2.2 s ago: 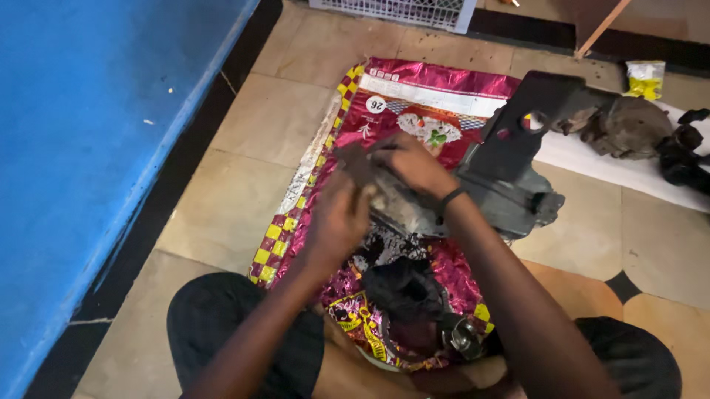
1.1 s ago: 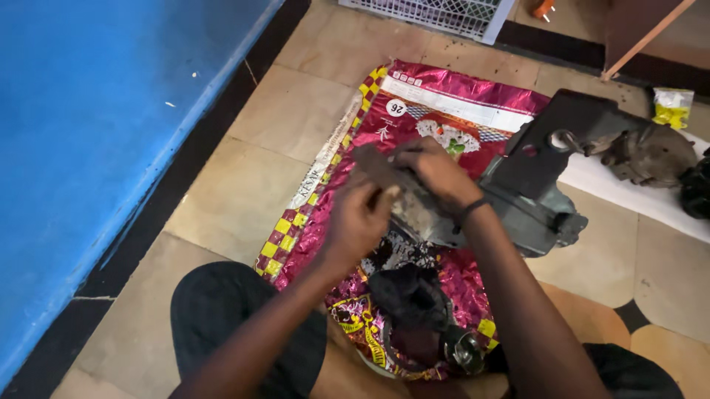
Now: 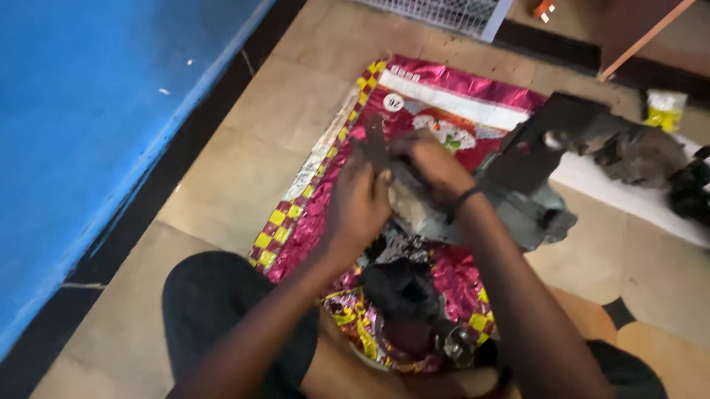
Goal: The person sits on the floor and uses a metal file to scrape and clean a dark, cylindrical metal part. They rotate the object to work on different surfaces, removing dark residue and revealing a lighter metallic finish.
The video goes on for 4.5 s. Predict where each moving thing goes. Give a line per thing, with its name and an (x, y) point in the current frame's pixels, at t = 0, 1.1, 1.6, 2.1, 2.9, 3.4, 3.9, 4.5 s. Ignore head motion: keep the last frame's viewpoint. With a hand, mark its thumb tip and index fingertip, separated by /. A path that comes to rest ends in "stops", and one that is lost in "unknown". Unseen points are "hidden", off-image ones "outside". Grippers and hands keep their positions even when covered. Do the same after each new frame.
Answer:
flat metal file: (377, 146) (357, 137) (362, 138) (358, 143) (339, 129) (333, 123) (354, 139) (341, 136)
left hand: (385, 174)/(378, 168) (376, 165)/(370, 172) (379, 166)/(374, 173) (377, 167)/(365, 177) (370, 149)/(365, 157) (364, 149)/(364, 157) (382, 164)/(376, 164) (370, 157)/(369, 161)
right hand: (394, 150)/(386, 158) (392, 149)/(385, 153) (392, 151)/(384, 160) (389, 151)/(384, 159) (392, 149)/(389, 158) (391, 153)/(400, 165) (396, 148)/(391, 159) (390, 142)/(385, 151)

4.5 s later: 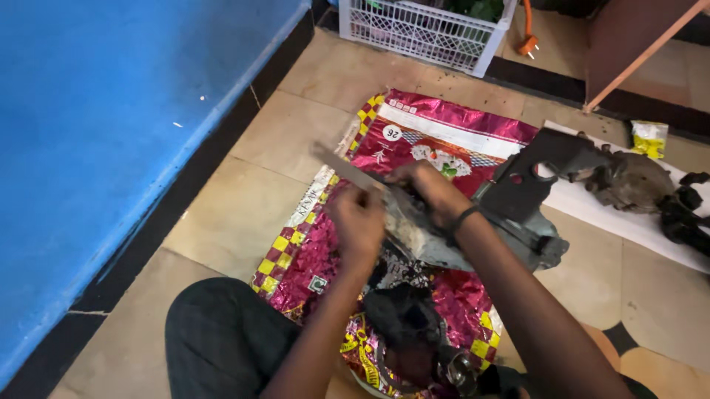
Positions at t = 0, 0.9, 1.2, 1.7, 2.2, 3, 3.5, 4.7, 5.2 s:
dark metal housing with cylindrical end: (488, 222) (487, 222) (491, 226) (488, 230) (454, 231) (456, 216) (453, 210) (451, 210) (448, 214)
flat metal file: (348, 170) (394, 200) (396, 202) (321, 164) (329, 191) (348, 191) (359, 193) (350, 204) (359, 204)
left hand: (376, 189)/(374, 192) (408, 209)/(402, 214) (407, 208)/(403, 217) (348, 176)/(349, 173) (344, 187)/(344, 176) (358, 196)/(359, 186) (356, 210)/(362, 197) (347, 207)/(350, 189) (358, 214)/(358, 189)
right hand: (394, 175)/(389, 183) (394, 174)/(387, 181) (396, 181)/(392, 194) (401, 181)/(397, 182) (385, 192)/(382, 181) (398, 195)/(392, 186) (400, 188)/(393, 183) (404, 192)/(394, 184) (398, 194)/(391, 187)

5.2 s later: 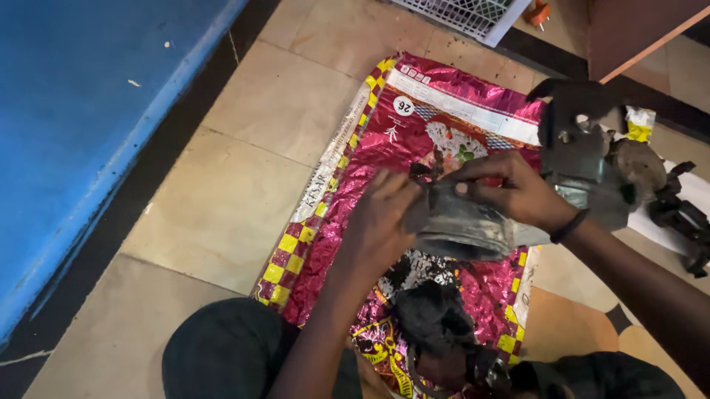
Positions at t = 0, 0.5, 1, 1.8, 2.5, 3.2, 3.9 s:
flat metal file: (418, 208) (409, 225) (401, 206) (400, 205) (398, 213) (403, 212) (383, 202)
left hand: (414, 221)/(418, 190) (406, 232)/(418, 208) (392, 213)/(405, 182) (405, 200)/(414, 192) (397, 222)/(398, 198) (406, 224)/(402, 186) (393, 190)/(391, 186)

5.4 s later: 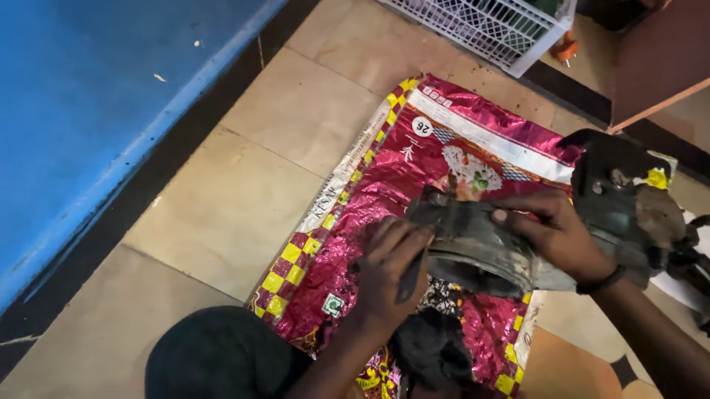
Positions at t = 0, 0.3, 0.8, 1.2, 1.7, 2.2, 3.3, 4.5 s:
flat metal file: (412, 273) (417, 277) (404, 248) (412, 264) (420, 268) (430, 283) (408, 250) (383, 220)
left hand: (424, 250)/(429, 232) (421, 270)/(426, 241) (417, 228)/(419, 226) (425, 246)/(427, 235) (430, 258)/(432, 238) (432, 268)/(440, 237) (415, 242)/(419, 232) (409, 227)/(410, 222)
right hand: (501, 220)/(491, 210) (506, 220)/(494, 208) (505, 223)/(496, 218) (508, 221)/(498, 213) (512, 221)/(501, 213) (510, 224)/(499, 219) (510, 216)/(504, 218) (521, 214)/(532, 231)

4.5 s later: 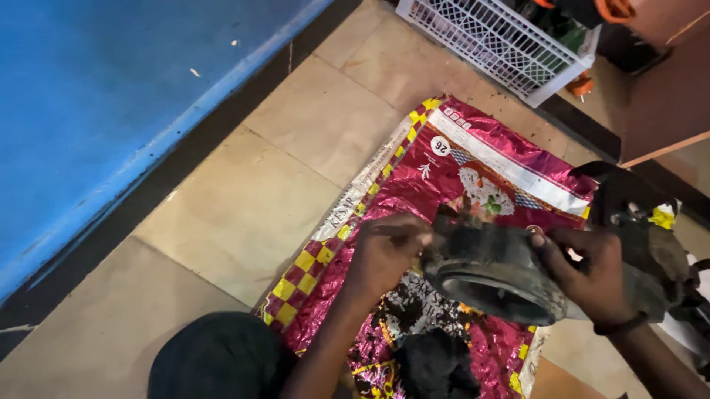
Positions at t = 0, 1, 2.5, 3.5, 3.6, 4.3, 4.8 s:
dark metal housing with cylindrical end: (575, 288) (565, 276) (573, 278) (580, 278) (580, 281) (586, 284) (586, 284)
left hand: (427, 243)/(428, 238) (432, 234)/(438, 226) (428, 241)/(430, 237) (438, 241)/(439, 238) (436, 230)/(439, 225) (432, 226)/(433, 222) (433, 239)/(434, 235)

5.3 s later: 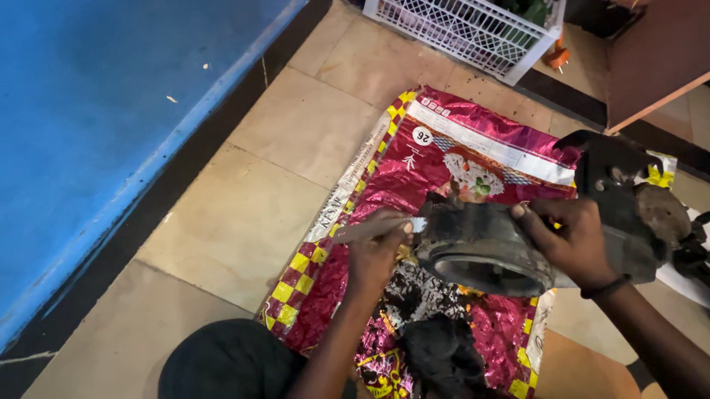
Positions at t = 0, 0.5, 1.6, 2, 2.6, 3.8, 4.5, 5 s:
flat metal file: (378, 229) (376, 217) (369, 220) (375, 240) (379, 231) (397, 226) (402, 236) (386, 233)
left hand: (408, 228)/(410, 222) (406, 218)/(407, 212) (400, 223)/(398, 218) (412, 243)/(408, 239) (410, 234)/(409, 232) (424, 226)/(422, 223) (426, 233)/(432, 230) (408, 231)/(407, 228)

